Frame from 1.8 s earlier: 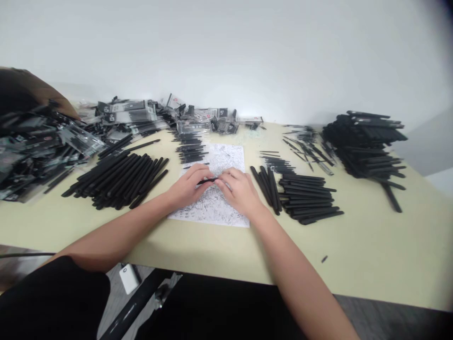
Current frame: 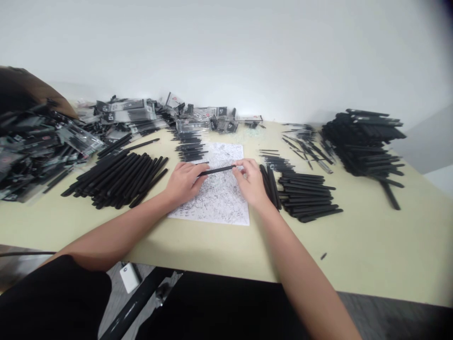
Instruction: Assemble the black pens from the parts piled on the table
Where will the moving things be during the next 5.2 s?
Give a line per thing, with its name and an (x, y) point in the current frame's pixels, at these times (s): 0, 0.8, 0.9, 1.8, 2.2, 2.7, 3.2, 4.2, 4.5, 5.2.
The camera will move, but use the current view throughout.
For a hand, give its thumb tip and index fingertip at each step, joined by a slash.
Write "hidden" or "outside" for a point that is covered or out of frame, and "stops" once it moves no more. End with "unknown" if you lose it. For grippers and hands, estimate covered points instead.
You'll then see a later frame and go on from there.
right hand: (235, 169)/(232, 167) (235, 171)/(233, 166) (234, 171)/(234, 165) (236, 165)/(239, 175) (236, 166)/(237, 172) (236, 171)/(234, 168) (235, 166)/(236, 175) (234, 170)/(232, 169) stops

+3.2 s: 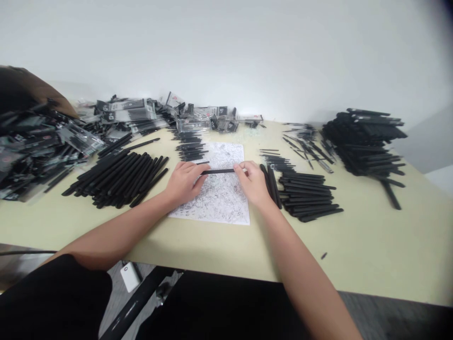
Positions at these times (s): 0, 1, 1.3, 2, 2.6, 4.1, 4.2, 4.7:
black pen: (219, 171) (218, 168) (219, 168) (218, 169) (220, 170) (225, 175) (226, 175) (226, 178)
left hand: (206, 175)/(210, 170) (204, 173)/(207, 169) (203, 173)/(206, 169) (204, 173)/(207, 169) (204, 173)/(208, 170) (202, 174)/(212, 172) (200, 175)/(214, 173) (203, 178)/(217, 176)
right hand: (235, 166)/(237, 174) (234, 170)/(232, 168) (232, 170)/(232, 166) (234, 169)/(231, 167) (228, 174)/(227, 166) (223, 179)/(227, 173) (222, 179)/(227, 174) (218, 183)/(221, 176)

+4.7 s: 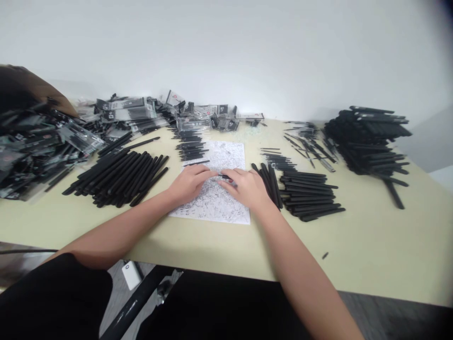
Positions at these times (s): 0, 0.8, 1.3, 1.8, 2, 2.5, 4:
short black pen tip section: hidden (203, 185) (206, 180) (205, 176) (204, 176) (202, 175) (200, 178)
thin pen refill: hidden (221, 174) (219, 176) (217, 178) (217, 177) (216, 177) (211, 178)
left hand: (203, 177)/(217, 175) (210, 184)/(211, 186) (206, 182)/(211, 183) (207, 177)/(210, 177) (206, 176)/(210, 176) (204, 177)/(208, 177) (196, 178)/(202, 180)
right hand: (218, 182)/(221, 175) (230, 177)/(226, 176) (229, 180)/(225, 180) (227, 180)/(222, 180) (228, 180)/(223, 180) (224, 180)/(220, 180) (218, 182)/(214, 184)

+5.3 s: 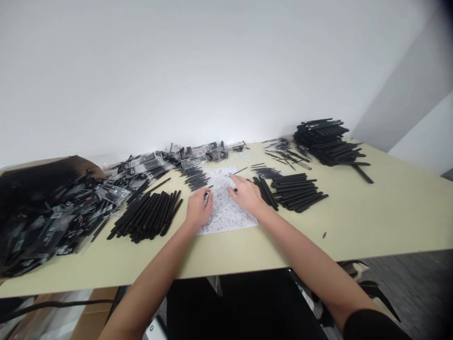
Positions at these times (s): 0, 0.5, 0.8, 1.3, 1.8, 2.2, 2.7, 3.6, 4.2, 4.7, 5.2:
black pen: (236, 190) hidden hidden hidden hidden (235, 184) (232, 186) (225, 194) (221, 195) stops
short black pen tip section: (207, 197) hidden hidden hidden hidden (196, 195) (197, 196) (204, 196) (208, 196) stops
thin pen refill: (241, 171) (257, 169) stops
black ink refill: (207, 188) (205, 189) (203, 190) (204, 189) (205, 189) (208, 189) (212, 189) (215, 193) (215, 195) hidden hidden
left hand: (211, 194)/(211, 192) (198, 194)/(198, 195) (193, 195)/(194, 195) (195, 195)/(196, 195) (197, 194)/(199, 196) (197, 193)/(201, 194) (200, 192)/(203, 193) (210, 195)/(210, 189) (212, 197)/(213, 191) (209, 200)/(213, 194) (210, 199)/(213, 197)
right hand: (230, 186)/(229, 174) (261, 172)/(262, 170) (262, 172)/(263, 173) (262, 172)/(264, 172) (241, 179)/(243, 173) (235, 185)/(232, 184) (230, 187)/(228, 186) (222, 194)/(221, 194) stops

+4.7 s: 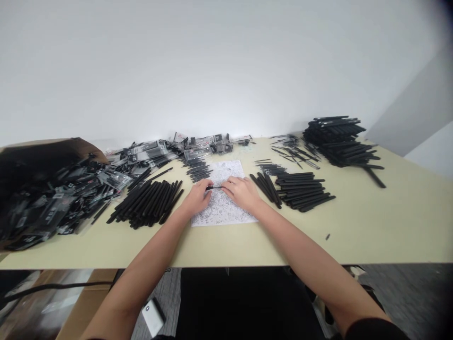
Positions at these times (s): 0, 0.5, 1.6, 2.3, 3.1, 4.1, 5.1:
right hand: (223, 188)/(223, 189) (222, 190)/(222, 188) (224, 191)/(218, 182) stops

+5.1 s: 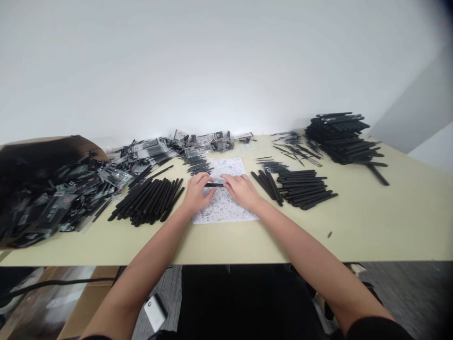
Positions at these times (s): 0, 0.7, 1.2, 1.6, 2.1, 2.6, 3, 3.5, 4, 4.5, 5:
black pen: (216, 185) (216, 184) (218, 184) (220, 186) (259, 169) (265, 176) hidden hidden hidden (272, 188) (272, 188)
black pen: hidden hidden hidden hidden hidden hidden hidden (176, 188) (204, 181) (215, 189) (217, 184)
left hand: (214, 188)/(214, 183) (214, 187)/(214, 181) (214, 185)/(215, 183) (216, 188)/(218, 184) (191, 187)/(194, 182) (185, 190)/(186, 187) (185, 189)/(188, 187) (187, 188)/(194, 181) (205, 183)/(207, 172) (218, 190)/(217, 178) (210, 190)/(210, 188)
right hand: (225, 184)/(221, 177) (225, 184)/(221, 177) (226, 183)/(221, 177) (222, 189)/(220, 183) (259, 173)/(261, 172) (266, 178)/(270, 175) (256, 178)/(266, 173) (259, 180)/(267, 174) (245, 177)/(247, 173) (225, 187)/(224, 186) (232, 180)/(232, 180)

